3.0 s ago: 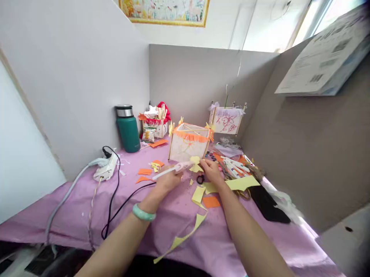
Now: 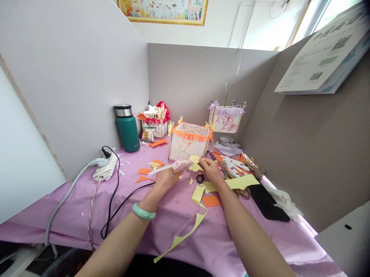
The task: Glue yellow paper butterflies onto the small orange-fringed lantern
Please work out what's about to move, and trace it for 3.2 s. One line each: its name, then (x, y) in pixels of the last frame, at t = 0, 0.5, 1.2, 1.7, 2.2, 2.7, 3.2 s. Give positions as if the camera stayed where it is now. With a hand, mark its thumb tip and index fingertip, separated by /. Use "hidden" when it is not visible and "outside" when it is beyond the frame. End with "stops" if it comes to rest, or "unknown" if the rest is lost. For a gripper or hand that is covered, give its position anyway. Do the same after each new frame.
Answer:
pink hot glue gun: (179, 165) (179, 166) (179, 165) (170, 163) (161, 162) (151, 160) (151, 160)
yellow paper butterfly: (195, 163) (195, 163) (195, 163) (197, 161) (198, 161) (207, 155) (212, 147)
right hand: (199, 159)/(200, 166) (199, 159)/(200, 166) (199, 159)/(201, 166) (202, 158)/(199, 162) (204, 157)/(203, 164) (214, 152)/(212, 159) (218, 143)/(218, 147)

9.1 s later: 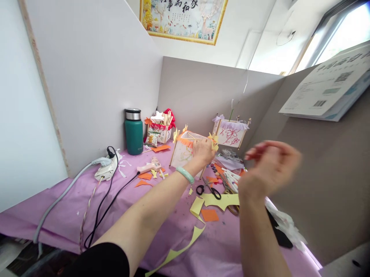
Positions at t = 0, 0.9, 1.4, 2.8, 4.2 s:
pink hot glue gun: (151, 165) (151, 165) (151, 165) (162, 154) (177, 171)
yellow paper butterfly: (214, 143) (206, 176) (195, 182) (191, 177) (192, 176)
left hand: (215, 149)/(211, 145) (196, 149)/(202, 145) (193, 154)/(201, 144) (163, 166)/(162, 159) (178, 184)/(168, 189)
right hand: (259, 149)/(253, 143) (203, 169)/(203, 171) (206, 174)/(200, 168) (200, 177)/(197, 176) (201, 177)/(196, 175)

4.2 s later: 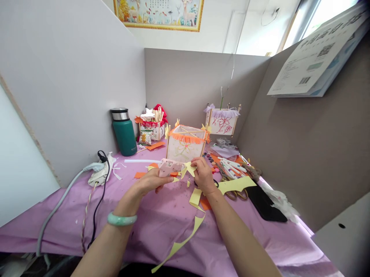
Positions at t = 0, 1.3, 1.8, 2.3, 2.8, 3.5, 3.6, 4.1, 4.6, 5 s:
pink hot glue gun: (170, 166) hidden hidden (140, 167) stops
yellow paper butterfly: (188, 169) (188, 167) (199, 157) (210, 147) (199, 147) (197, 141) (197, 141) (197, 138) stops
right hand: (197, 169)/(191, 168) (199, 168)/(194, 166) (205, 160)/(204, 159) (215, 148)/(213, 148) (204, 147)/(203, 148) (200, 142)/(200, 144) (200, 142)/(200, 144) (200, 141)/(200, 144) (199, 141)/(199, 143) (207, 149)/(205, 150)

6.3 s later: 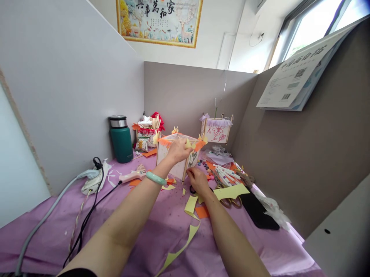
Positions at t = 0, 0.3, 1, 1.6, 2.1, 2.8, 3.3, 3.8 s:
orange-fringed lantern: (179, 156) (178, 157) (179, 156) (178, 155) (179, 154) (178, 155) (179, 154) (191, 155)
left hand: (191, 148)/(187, 148) (190, 148)/(186, 147) (190, 148)/(187, 148) (193, 154)/(187, 142) (189, 160)/(185, 162) (178, 155)/(178, 149) (189, 164)/(186, 164) (180, 159)/(179, 161)
right hand: (188, 171)/(186, 172) (188, 172)/(186, 174) (182, 175)/(186, 178) (183, 175)/(187, 179) (183, 175)/(187, 178) (183, 175)/(187, 179) (185, 175)/(186, 177) (203, 164)/(199, 168)

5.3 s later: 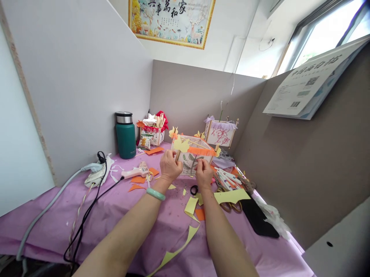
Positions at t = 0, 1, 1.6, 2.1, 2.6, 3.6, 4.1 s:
yellow paper butterfly: (181, 145) (167, 140) stops
orange-fringed lantern: (192, 156) (182, 157) stops
left hand: (178, 162)/(178, 156) (195, 145)/(197, 146) (198, 149)/(194, 152) (198, 148)/(193, 153) (196, 147)/(194, 152) (200, 151)/(200, 152) (200, 151)/(202, 151)
right hand: (200, 161)/(196, 162) (198, 162)/(198, 166) (195, 168)/(196, 174) stops

